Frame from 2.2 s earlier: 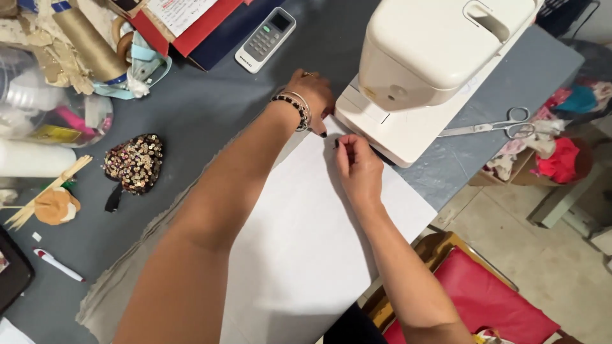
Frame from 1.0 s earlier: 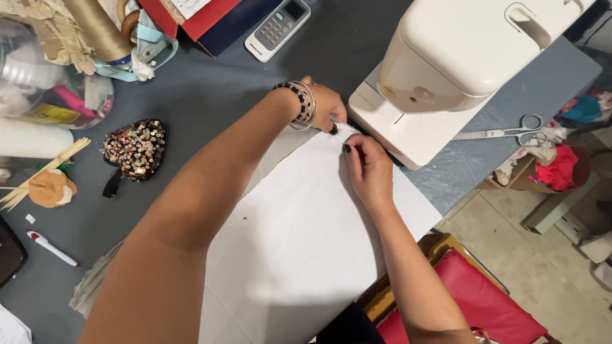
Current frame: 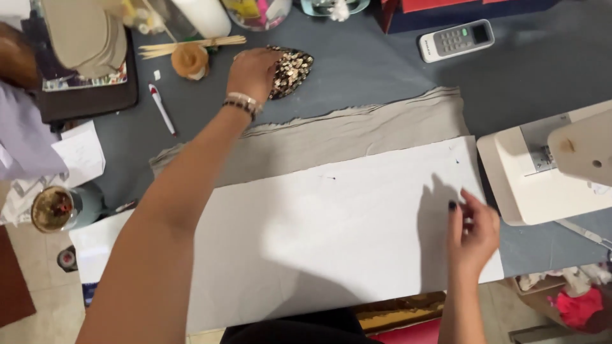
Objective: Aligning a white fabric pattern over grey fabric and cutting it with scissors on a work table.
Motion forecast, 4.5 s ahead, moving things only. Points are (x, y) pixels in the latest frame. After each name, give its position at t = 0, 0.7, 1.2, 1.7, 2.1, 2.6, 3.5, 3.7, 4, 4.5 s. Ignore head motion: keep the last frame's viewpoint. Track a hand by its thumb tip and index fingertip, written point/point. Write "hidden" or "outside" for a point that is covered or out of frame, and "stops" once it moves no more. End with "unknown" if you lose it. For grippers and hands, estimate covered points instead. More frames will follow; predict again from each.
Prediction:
white fabric pattern: (316, 234) (316, 234) (316, 234) (316, 234) (316, 234) (324, 226) (395, 220) (395, 219) (397, 215) (376, 221)
grey fabric: (325, 139) (325, 139) (325, 139) (325, 139) (325, 139) (325, 139) (313, 148) (309, 149) (302, 146) (291, 139)
sewing pin: hidden hidden hidden (423, 278) (454, 296) (495, 284) (493, 283) (493, 274) (492, 275) hidden
left hand: (263, 72)/(276, 65) (282, 62)/(270, 61) (284, 80)/(279, 85) (420, 284)/(425, 286) (451, 296)/(451, 298) (456, 264)/(480, 263) (478, 243)/(475, 249) (484, 256)/(486, 258) (482, 240)/(481, 255) (488, 247)/(511, 247)
right hand: (458, 206)/(464, 192) (450, 264)/(448, 254) (474, 273)/(486, 255) (408, 288)/(425, 279) (459, 303)/(460, 301) (501, 296)/(503, 287) (493, 295)/(496, 288) (494, 288)/(496, 281) (493, 280)/(492, 280) (511, 275)/(513, 268)

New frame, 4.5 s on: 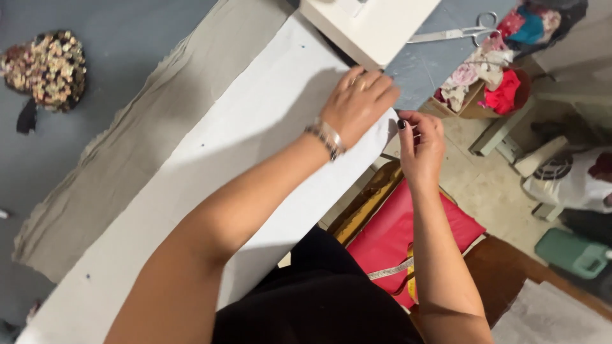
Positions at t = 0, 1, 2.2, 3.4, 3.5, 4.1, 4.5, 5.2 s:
white fabric pattern: (220, 172) (192, 246) (183, 253) (202, 230) (201, 229) (183, 234) (184, 238) (193, 237)
grey fabric: (153, 129) (153, 129) (163, 113) (168, 113) (168, 111) (159, 108) stops
left hand: (375, 109)/(390, 97) outside outside outside outside outside outside outside
right hand: (403, 122)/(403, 114) (236, 253)/(218, 260) outside outside outside outside outside (218, 311)/(186, 317)

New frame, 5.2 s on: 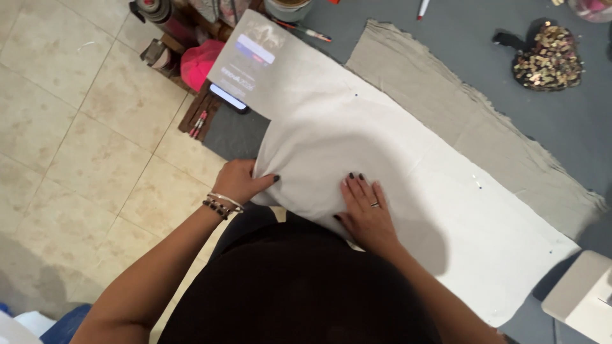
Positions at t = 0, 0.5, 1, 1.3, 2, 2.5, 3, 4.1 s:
white fabric pattern: (392, 177) (364, 171) (369, 170) (355, 164) (379, 182) (376, 178) (375, 177) (389, 185)
grey fabric: (473, 119) (444, 107) (453, 114) (449, 97) (446, 115) (450, 126) (452, 121) (465, 127)
sewing pin: hidden hidden (555, 65) (473, 105) (302, 188) (296, 185) (292, 186) (289, 178)
left hand: (275, 179)/(258, 179) (269, 180)/(253, 183) (268, 182)/(254, 183) (272, 178)/(249, 185) (272, 182)/(262, 182) (274, 184)/(265, 184) (280, 182)/(262, 183) (325, 90)/(324, 57)
right hand: (334, 215)/(333, 191) (476, 121)/(468, 104) (557, 77)/(561, 65) (565, 71)/(572, 62) (309, 183)/(309, 184) (299, 189)/(298, 185) (295, 189)/(294, 185) (521, 232)/(535, 214)

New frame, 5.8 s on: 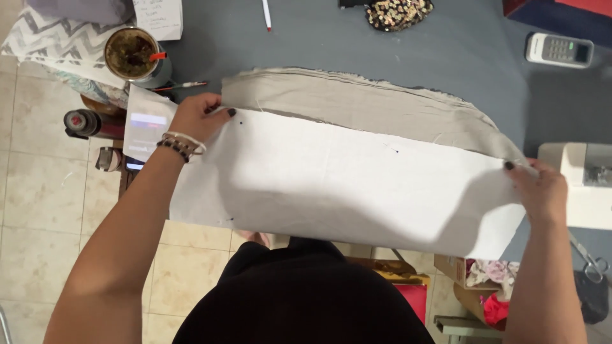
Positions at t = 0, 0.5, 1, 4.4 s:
white fabric pattern: (330, 182) (310, 240) outside (438, 252)
grey fabric: (359, 105) (332, 177) outside (362, 162)
left hand: (231, 111)/(227, 118) (162, 181)/(156, 152) outside (233, 63)/(246, 52)

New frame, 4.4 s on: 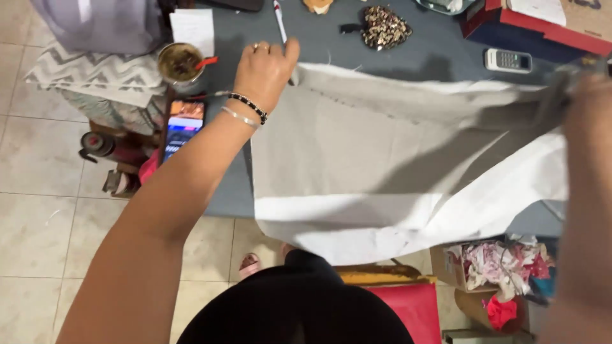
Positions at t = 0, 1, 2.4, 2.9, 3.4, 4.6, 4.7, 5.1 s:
white fabric pattern: (449, 210) (471, 171) (470, 190) (481, 208) (523, 196) (504, 179) stops
grey fabric: (373, 143) (345, 154) (312, 175) (300, 187) (316, 165) (343, 153) (344, 154) (349, 151)
left hand: (271, 57)/(285, 47) (260, 195)/(245, 179) (326, 154)/(329, 129) (335, 122)/(324, 109) (358, 90)/(366, 66) (457, 96)/(460, 89) (459, 98)/(461, 89) (466, 95)/(470, 85)
right hand: (573, 97)/(576, 93) (404, 201)/(399, 181) (465, 205)/(481, 200) (606, 219)/outside (474, 187)/(487, 187) (473, 185)/(479, 191) (470, 197)/(471, 202) (486, 205)/(488, 208)

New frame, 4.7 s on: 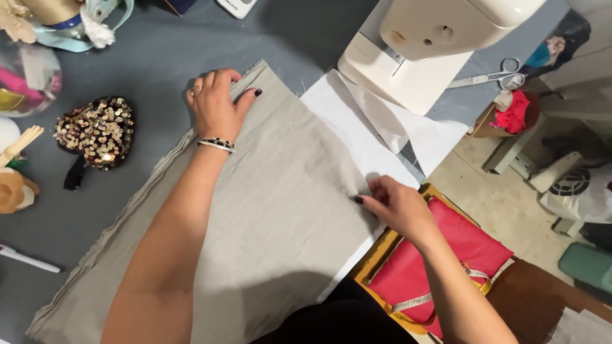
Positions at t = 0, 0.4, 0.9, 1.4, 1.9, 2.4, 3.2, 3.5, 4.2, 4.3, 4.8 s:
grey fabric: (244, 210) (245, 205) (221, 214) (221, 214) (221, 214) (221, 214) (203, 260) (179, 293) stops
left hand: (250, 91)/(237, 82) (252, 79)/(240, 66) (306, 133)/(313, 130) (366, 246)/(376, 212) (364, 217)/(364, 183) (313, 162)/(306, 121) (233, 200)/(210, 171) (235, 230)/(212, 202) (206, 306)/(169, 288) (236, 318)/(204, 294) outside
right hand: (362, 200)/(371, 190) (386, 183)/(391, 179) (409, 170)/(424, 160) (416, 163)/(423, 158) (379, 198)/(373, 176) (357, 204)/(366, 162) (286, 70)/(287, 68) (275, 118)/(264, 107) (315, 181)/(318, 145) (297, 220)/(294, 179) (332, 214)/(338, 182)

